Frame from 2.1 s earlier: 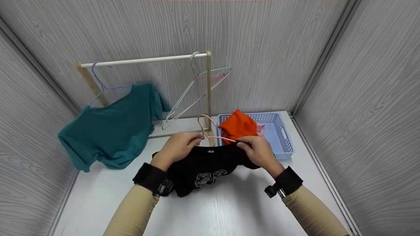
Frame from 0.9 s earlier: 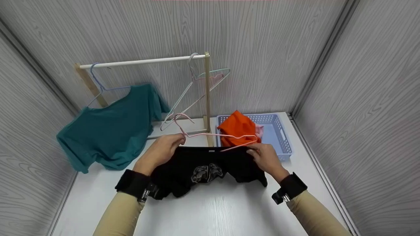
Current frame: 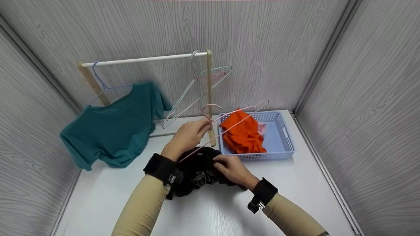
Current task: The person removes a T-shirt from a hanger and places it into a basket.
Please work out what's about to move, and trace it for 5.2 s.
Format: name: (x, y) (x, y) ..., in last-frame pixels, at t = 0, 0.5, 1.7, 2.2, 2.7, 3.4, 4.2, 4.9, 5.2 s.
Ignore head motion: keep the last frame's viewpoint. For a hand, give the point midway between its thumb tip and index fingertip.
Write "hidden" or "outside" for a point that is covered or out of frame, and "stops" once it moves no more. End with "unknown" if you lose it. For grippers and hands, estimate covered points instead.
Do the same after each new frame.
black T-shirt: (202, 170) (198, 172) (194, 177) (198, 173) stops
pink wire hanger: (220, 126) (223, 125) (181, 106) (188, 86) (196, 80) (195, 81) (188, 84) (170, 85) (180, 85)
left hand: (208, 124) (213, 123) (173, 101) (180, 80) (185, 73) (185, 71) (179, 74) (159, 74) (171, 71)
right hand: (211, 159) (196, 165) (231, 175) (243, 176) (249, 179) (247, 183) (243, 184) (240, 186) (239, 186)

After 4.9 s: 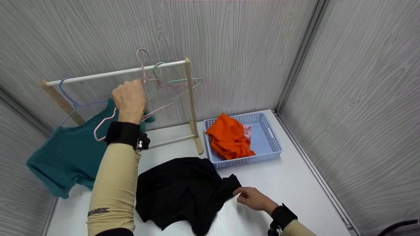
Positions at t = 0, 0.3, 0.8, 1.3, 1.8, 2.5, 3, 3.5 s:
black T-shirt: (184, 190) (184, 190) (184, 190) (184, 190) (181, 193) (196, 202) (208, 211) (232, 174)
pink wire hanger: (150, 97) (160, 96) (170, 97) (168, 102) (165, 105) stops
left hand: (136, 87) (149, 83) (162, 85) (157, 99) (112, 131) (154, 180) (160, 180) (158, 177)
right hand: (233, 193) (231, 194) (232, 195) (225, 188) (200, 201) (201, 195) (216, 192) (234, 153)

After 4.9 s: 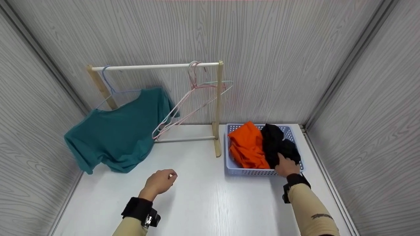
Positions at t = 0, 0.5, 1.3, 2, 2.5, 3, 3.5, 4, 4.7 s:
teal T-shirt: (121, 134) (121, 134) (121, 134) (121, 134) (130, 131) (134, 133) (130, 131) (124, 163) (152, 167)
blue wire hanger: (115, 96) (115, 96) (115, 96) (115, 96) (121, 98) (131, 98) (121, 94) (126, 136) (158, 152)
left hand: (173, 174) (177, 165) (119, 134) (86, 117) (101, 117) (113, 111) (99, 115) (97, 145) (128, 150)
right hand: (275, 156) (269, 160) (251, 178) (253, 186) (253, 188) (250, 191) (246, 194) (245, 194) (239, 172)

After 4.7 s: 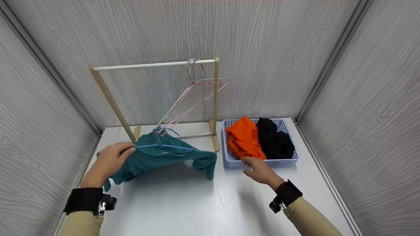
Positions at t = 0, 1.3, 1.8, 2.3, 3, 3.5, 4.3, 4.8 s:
teal T-shirt: (157, 157) (217, 166) (216, 164) (213, 165) (208, 171) (209, 173) (202, 181) (203, 178)
blue wire hanger: (161, 146) (218, 137) (208, 140) (205, 139) (224, 128) (227, 121) (193, 117) (192, 104)
left hand: (132, 144) (200, 138) (201, 140) (192, 140) (214, 127) (222, 121) (188, 112) (187, 97)
right hand: (239, 163) (250, 141) (255, 142) (258, 146) (221, 162) (200, 165) (217, 179) (234, 177)

